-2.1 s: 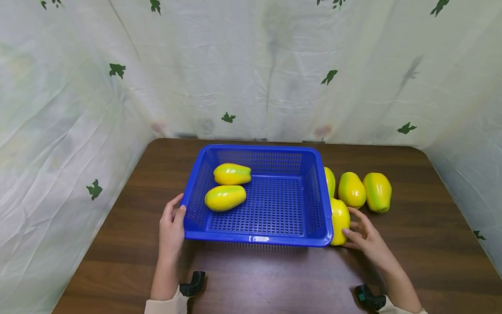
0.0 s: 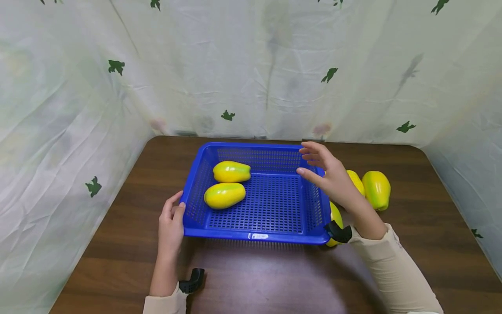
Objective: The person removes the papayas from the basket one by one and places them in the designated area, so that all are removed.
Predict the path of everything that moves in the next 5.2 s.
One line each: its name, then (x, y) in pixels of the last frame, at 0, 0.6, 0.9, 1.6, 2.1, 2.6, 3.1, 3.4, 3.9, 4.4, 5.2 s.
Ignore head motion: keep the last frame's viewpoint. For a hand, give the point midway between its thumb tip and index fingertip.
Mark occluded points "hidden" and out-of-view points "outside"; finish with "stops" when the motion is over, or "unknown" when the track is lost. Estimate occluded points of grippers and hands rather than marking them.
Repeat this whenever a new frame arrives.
yellow-green papaya: (224, 195) (224, 195) (224, 195) (224, 195) (223, 196) (224, 197) (224, 197) (225, 191) (233, 176) (253, 163) (298, 155)
right hand: (292, 157) (243, 162) (233, 170) (224, 188) (221, 192) (219, 193) (219, 192) (222, 187) (231, 174) (254, 162) (302, 157)

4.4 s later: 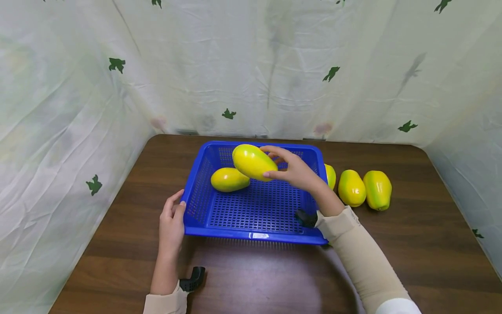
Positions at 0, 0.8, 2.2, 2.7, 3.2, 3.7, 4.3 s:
yellow-green papaya: (254, 162) (299, 154) (353, 193) (360, 207) (358, 211) (357, 216) (357, 217)
right hand: (255, 161) (303, 156) (355, 197) (362, 210) (361, 214) stops

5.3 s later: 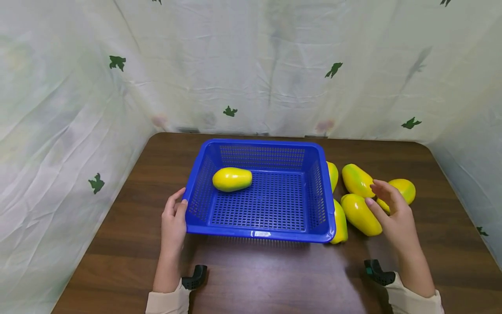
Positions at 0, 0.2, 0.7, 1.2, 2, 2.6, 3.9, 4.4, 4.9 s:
yellow-green papaya: (232, 179) (232, 179) (232, 179) (232, 179) (232, 179) (232, 179) (230, 173) (240, 159) (259, 147)
right hand: (362, 190) (356, 177) (325, 153) (271, 151) (241, 162) (233, 178) (231, 173) (243, 161) (265, 152)

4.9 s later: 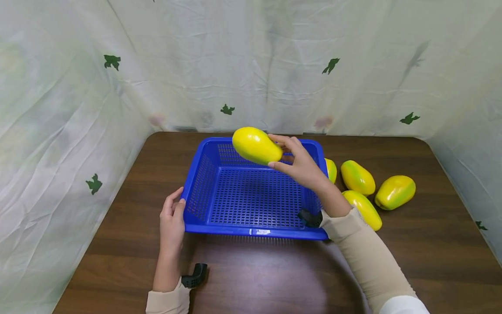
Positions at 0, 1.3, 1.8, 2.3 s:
yellow-green papaya: (256, 146) (338, 160) (366, 178) (387, 202)
right hand: (262, 151) (344, 169) (371, 188) (391, 211)

